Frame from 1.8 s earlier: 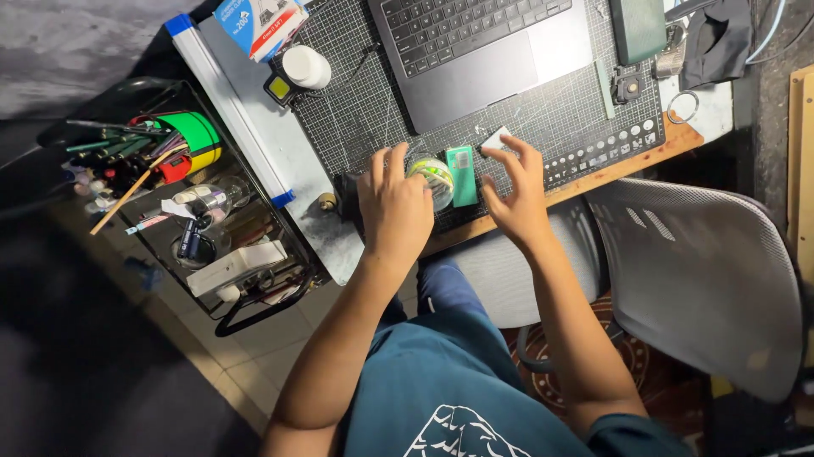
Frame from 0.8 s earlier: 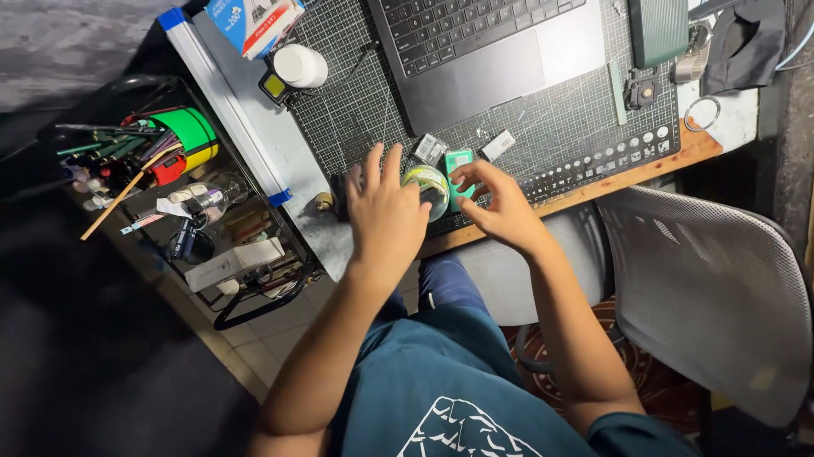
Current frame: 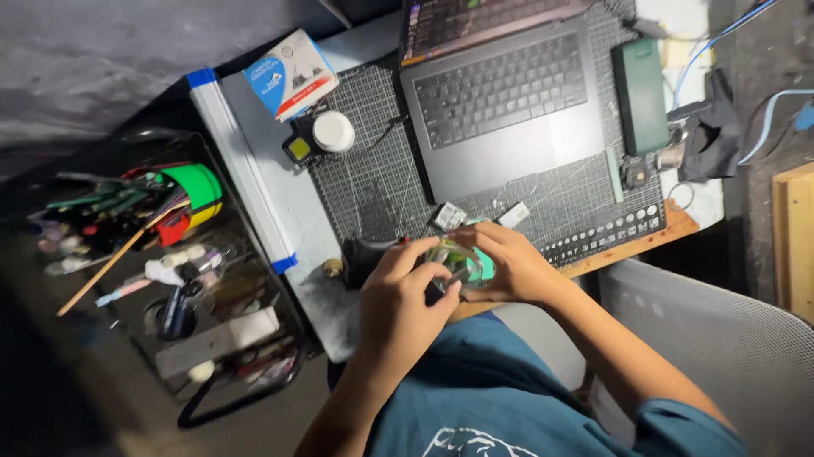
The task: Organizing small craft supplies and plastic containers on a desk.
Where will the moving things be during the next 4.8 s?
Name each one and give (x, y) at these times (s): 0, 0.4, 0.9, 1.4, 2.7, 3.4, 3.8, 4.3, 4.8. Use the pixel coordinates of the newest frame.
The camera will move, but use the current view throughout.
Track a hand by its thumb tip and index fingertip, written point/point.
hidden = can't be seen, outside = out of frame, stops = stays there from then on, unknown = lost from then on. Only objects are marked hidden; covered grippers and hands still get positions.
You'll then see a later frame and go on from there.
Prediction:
clear drinking glass: (458, 261) (466, 276) (502, 308) (523, 287) (545, 266) (560, 269) (558, 262) (572, 253) (584, 262)
small black battery: (439, 288) (404, 317) (431, 283) hidden (416, 270) stops
bunch of green, yellow and blue sticks: (455, 256) (468, 265) (506, 290) (525, 276) (544, 256) (550, 262) (554, 265) (565, 251) (567, 251)
white stick: hidden hidden (512, 287) (518, 273) hidden (564, 287) (590, 267) (594, 251) (583, 234)
left hand: (452, 282)/(439, 276) (409, 332)/(393, 323) (432, 287)/(422, 285) (470, 294)/(465, 274) (526, 270)/(507, 244) (516, 274)/(507, 262) (534, 278)/(526, 266) (541, 271)/(534, 252) (542, 265)/(533, 250)
right hand: (466, 292)/(453, 233) (467, 314)/(474, 236) (511, 333)/(491, 251) (528, 313)/(502, 232) (544, 301)/(518, 221) (540, 299)/(519, 222) (538, 291)/(519, 215) (540, 292)/(522, 198) (614, 234)/(549, 208)

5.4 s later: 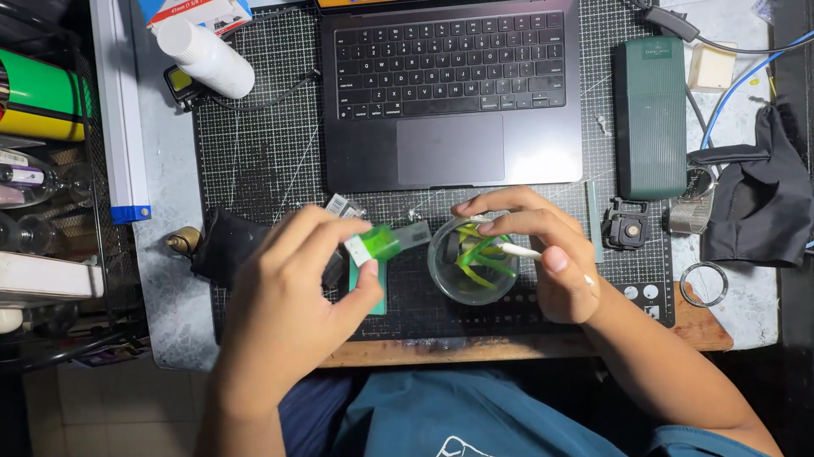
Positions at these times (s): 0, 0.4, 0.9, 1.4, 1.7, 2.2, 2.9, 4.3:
clear drinking glass: (473, 260) (473, 260) (473, 260) (484, 290) (464, 291) (457, 278) (448, 303) (455, 312)
small translucent green container with white end: (373, 244) (402, 268) (408, 264) (416, 260) hidden hidden hidden hidden
bunch of green, yellow and blue sticks: (481, 256) (481, 256) (481, 256) (499, 289) (479, 287) (468, 280) (458, 297) (472, 301)
white stick: (524, 251) (540, 236) (532, 214) (498, 219) (497, 219) (491, 208) (475, 217) hidden
left hand: (377, 270)/(371, 234) (409, 291)/(388, 245) (486, 321)/(469, 239) (467, 315)/(480, 286) (467, 326)/(448, 288) (460, 325)/(445, 261) (457, 335)/(436, 286) (443, 307)/(442, 295)
right hand: (550, 243)/(484, 235) (564, 230)/(518, 218) (510, 201)/(497, 195) (498, 321)/(460, 247) (481, 301)/(476, 244) (474, 290)/(480, 239) (485, 328)/(444, 239) (478, 325)/(454, 238)

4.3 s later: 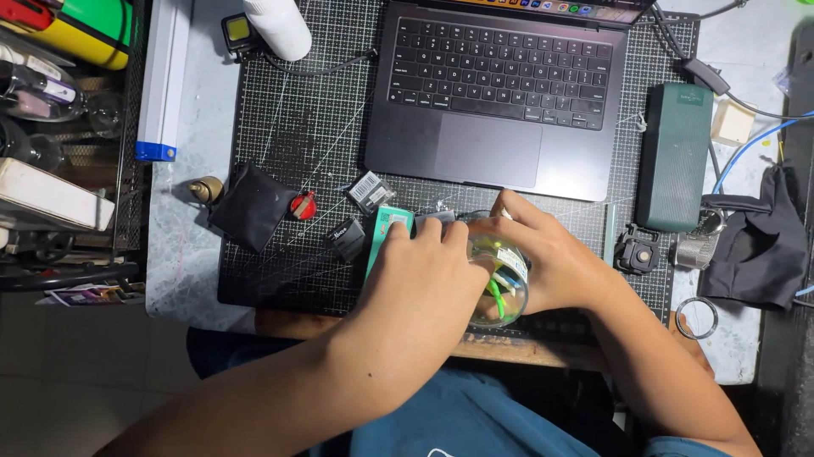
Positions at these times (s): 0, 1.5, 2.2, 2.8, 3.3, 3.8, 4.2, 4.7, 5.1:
clear drinking glass: (491, 279) (473, 276) (510, 266) (509, 260) (499, 255) (468, 240) (450, 239) (423, 226) (411, 213)
small black plastic piece: hidden hidden (422, 267) (348, 258) hidden hidden hidden hidden hidden
bunch of green, yellow and blue sticks: (497, 279) (478, 283) (506, 270) (515, 267) (541, 253) (539, 237) (533, 235) (517, 223) (512, 218)
white stick: hidden hidden hidden hidden (574, 208) (528, 232) (527, 231) hidden hidden
left hand: (451, 295)/(451, 284) (444, 325)/(440, 284) (441, 288)/(422, 270) (506, 331)/(468, 230) (458, 254)/(522, 217) (433, 244)/(490, 208) (416, 242)/(472, 205) (404, 238)/(456, 194) (373, 221)/(430, 180)
right hand: (481, 318)/(470, 230) (477, 298)/(459, 225) (493, 306)/(484, 220) (497, 311)/(484, 230) (595, 256)/(531, 188) (535, 245)/(507, 231) (532, 234)/(516, 214) (499, 241)/(501, 206) (491, 251)/(487, 216)

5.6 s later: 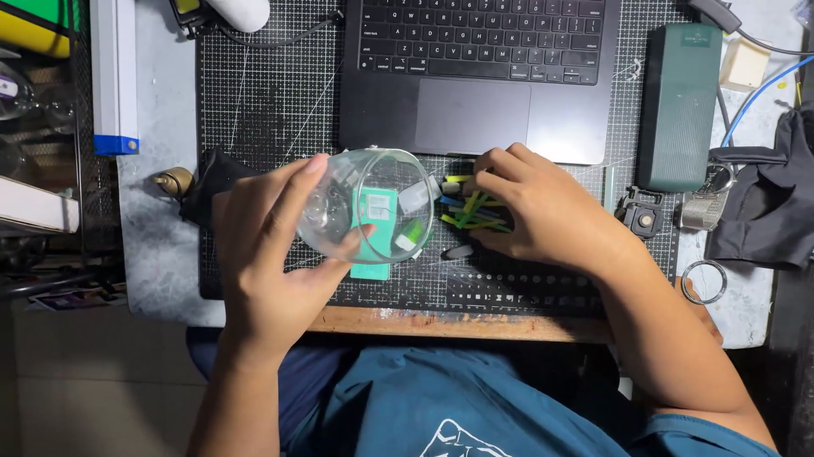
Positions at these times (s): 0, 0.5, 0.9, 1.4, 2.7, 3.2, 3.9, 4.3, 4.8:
clear drinking glass: (365, 206) (354, 211) (348, 217) (339, 213) (483, 267) stops
green stapler box: (374, 234) (374, 234) (374, 234) (374, 234) (374, 234) (372, 236) (463, 269) (492, 266) (492, 266)
bunch of green, yellow and blue sticks: (472, 207) (493, 207) (521, 206) (526, 223) stops
white stick: hidden (480, 213) (512, 214) (578, 228) stops
small dark gray eraser: (458, 251) (458, 251) (458, 251) hidden (563, 239) (554, 242) (559, 222) (523, 258) hidden
left hand: (367, 228)/(319, 159) (367, 231)/(300, 161) (369, 240)/(294, 170) (399, 247)/(319, 172) (427, 278)/(364, 209) (387, 258)/(340, 198) (465, 308)/(467, 228) (464, 304)/(460, 222) (391, 254)/(392, 225)
right hand: (484, 241)/(477, 186) (513, 234)/(505, 210) (555, 221)/(545, 201) (466, 272)/(462, 245) (570, 246)/(568, 225) (560, 251)/(561, 228) (567, 223)/(566, 210) (532, 271)/(526, 246) (551, 271)/(529, 243)

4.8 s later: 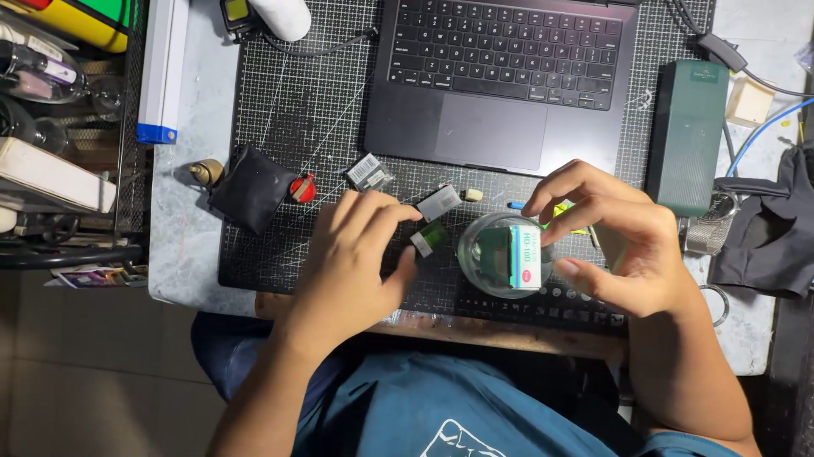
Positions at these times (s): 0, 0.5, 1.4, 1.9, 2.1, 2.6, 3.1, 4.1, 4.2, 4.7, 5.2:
green stapler box: (519, 256) (525, 257) (590, 264) (561, 270) (552, 270) (542, 275) (526, 255) (537, 282) stops
small translucent green container with white end: (429, 239) (437, 237) (504, 252) hidden hidden hidden hidden hidden hidden hidden hidden
left hand: (409, 249)/(413, 220) (428, 262)/(435, 222) (473, 287)/(486, 251) (493, 300)/(515, 249) (483, 289)/(500, 242) (446, 258)/(466, 230) (451, 265)/(474, 231) (598, 448)/(616, 437) outside (581, 390)/(626, 402) outside
right hand: (567, 271)/(547, 243) (531, 297)/(532, 224) (636, 312)/(633, 208) (581, 315)/(593, 260) (571, 318)/(580, 268) (549, 325)/(567, 284) (526, 288)/(548, 250) (616, 360)/(619, 301) (629, 384)/(651, 338) outside/(791, 435) outside

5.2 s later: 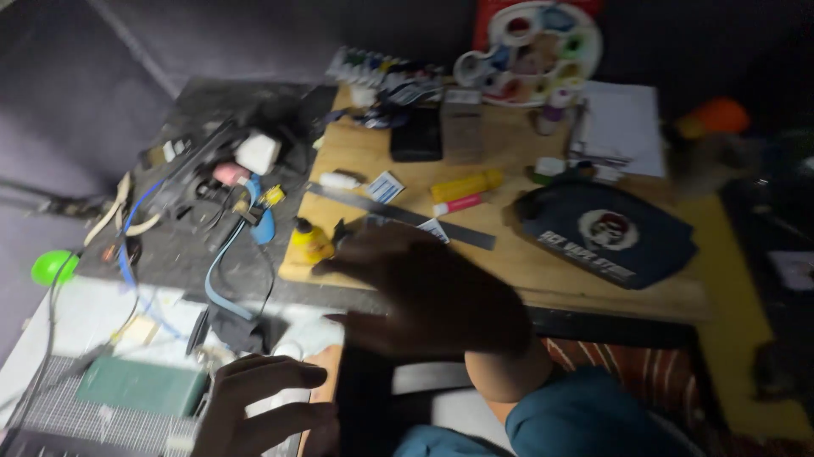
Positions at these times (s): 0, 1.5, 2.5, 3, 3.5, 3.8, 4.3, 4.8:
dark pouch with white logo: (605, 234) (533, 155) (509, 188) hidden hidden hidden hidden hidden
green paint jar with white lid: (548, 170) hidden (474, 118) outside outside outside outside outside
left hand: (332, 419)/(322, 409) (547, 230)/(550, 175) (404, 256)/(389, 242) outside outside outside outside outside
right hand: (340, 323)/(332, 254) (584, 164)/(573, 162) (491, 121)/(495, 98) outside outside outside outside outside

